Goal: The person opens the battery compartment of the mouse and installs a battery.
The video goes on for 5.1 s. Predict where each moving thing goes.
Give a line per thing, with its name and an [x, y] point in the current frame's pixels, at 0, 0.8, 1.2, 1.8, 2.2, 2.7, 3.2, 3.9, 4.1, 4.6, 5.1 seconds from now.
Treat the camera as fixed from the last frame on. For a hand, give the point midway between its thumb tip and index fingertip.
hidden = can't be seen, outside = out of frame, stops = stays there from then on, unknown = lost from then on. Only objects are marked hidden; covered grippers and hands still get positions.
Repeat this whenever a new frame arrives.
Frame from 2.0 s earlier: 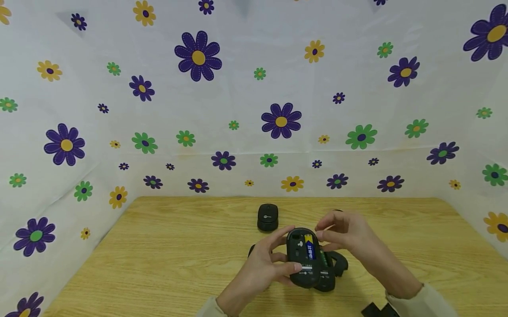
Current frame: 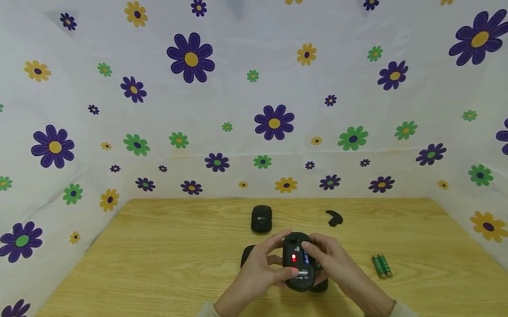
black wireless mouse with blue battery: [298, 261] [302, 254] [306, 245] [309, 229] [307, 221] [308, 212] [306, 216] stops
left hand: [297, 247] [299, 240] [302, 231] [302, 218] [301, 211] [300, 207] [298, 213] [301, 214] [300, 214] [298, 208] [288, 212]
right hand: [299, 243] [302, 237] [305, 228] [310, 213] [312, 208] [317, 205] [315, 212] [318, 211] [319, 211] [322, 211] [317, 212]

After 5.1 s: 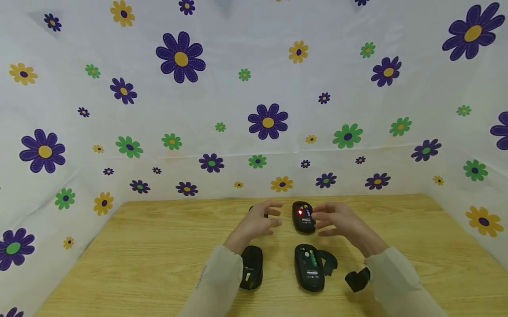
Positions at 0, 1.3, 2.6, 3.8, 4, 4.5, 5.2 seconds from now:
black wireless mouse: [251, 267] [251, 267] [251, 267] [249, 265] [249, 261] [253, 255] [265, 251]
left hand: [284, 212] [259, 232] [239, 246] [243, 254] [244, 250] [249, 244] [259, 239]
right hand: [312, 211] [282, 228] [262, 245] [260, 253] [261, 250] [264, 245] [276, 241]

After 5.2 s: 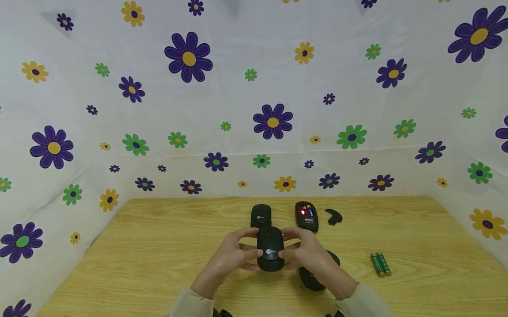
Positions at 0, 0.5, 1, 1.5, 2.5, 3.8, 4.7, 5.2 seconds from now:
black wireless mouse: [271, 248] [283, 247] [293, 251] [295, 253] [296, 246] [299, 258] stops
left hand: [262, 238] [274, 237] [284, 239] [285, 241] [290, 245] [296, 243] stops
right hand: [279, 240] [291, 239] [303, 242] [305, 242] [303, 242] [301, 236] stops

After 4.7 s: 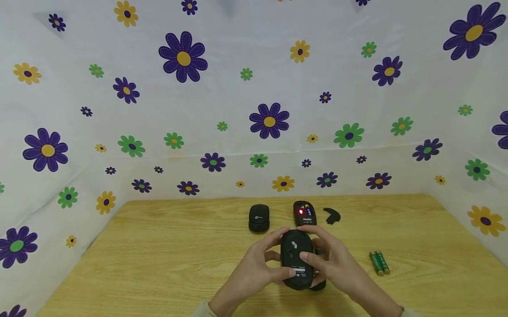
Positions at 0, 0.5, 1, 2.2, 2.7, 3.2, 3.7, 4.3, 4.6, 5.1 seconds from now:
black wireless mouse: [297, 259] [295, 258] [295, 259] [288, 260] [275, 257] [266, 257] [258, 257] [250, 256] stops
black battery cover: [302, 241] [302, 239] [301, 238] [298, 224] [300, 218] [296, 222] [291, 228] [281, 236] [279, 245] [283, 252]
left hand: [294, 245] [293, 244] [292, 245] [285, 245] [273, 242] [263, 242] [255, 243] [248, 242] stops
right hand: [298, 237] [297, 237] [296, 236] [302, 220] [303, 216] [299, 217] [294, 225] [284, 232] [282, 241] [280, 244]

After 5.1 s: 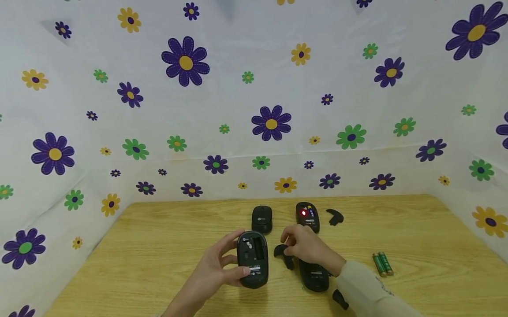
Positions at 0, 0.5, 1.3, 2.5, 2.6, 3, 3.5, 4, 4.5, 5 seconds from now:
black wireless mouse: [253, 259] [258, 258] [278, 258] [300, 256] [300, 256] [301, 256] [304, 256] stops
left hand: [250, 245] [255, 244] [275, 244] [295, 242] [296, 243] [297, 242] stops
right hand: [283, 246] [286, 242] [307, 230] [357, 230] [361, 230] [373, 233] [383, 238] [384, 244] [383, 249] [381, 253]

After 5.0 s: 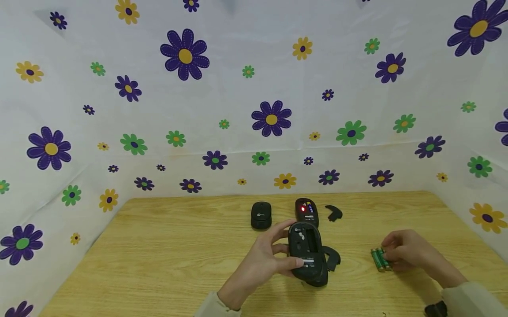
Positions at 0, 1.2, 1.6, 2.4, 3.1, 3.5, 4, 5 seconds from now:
green AA battery: [384, 258] hidden [392, 248] [373, 233] [360, 234] [353, 232] [340, 233] [317, 241]

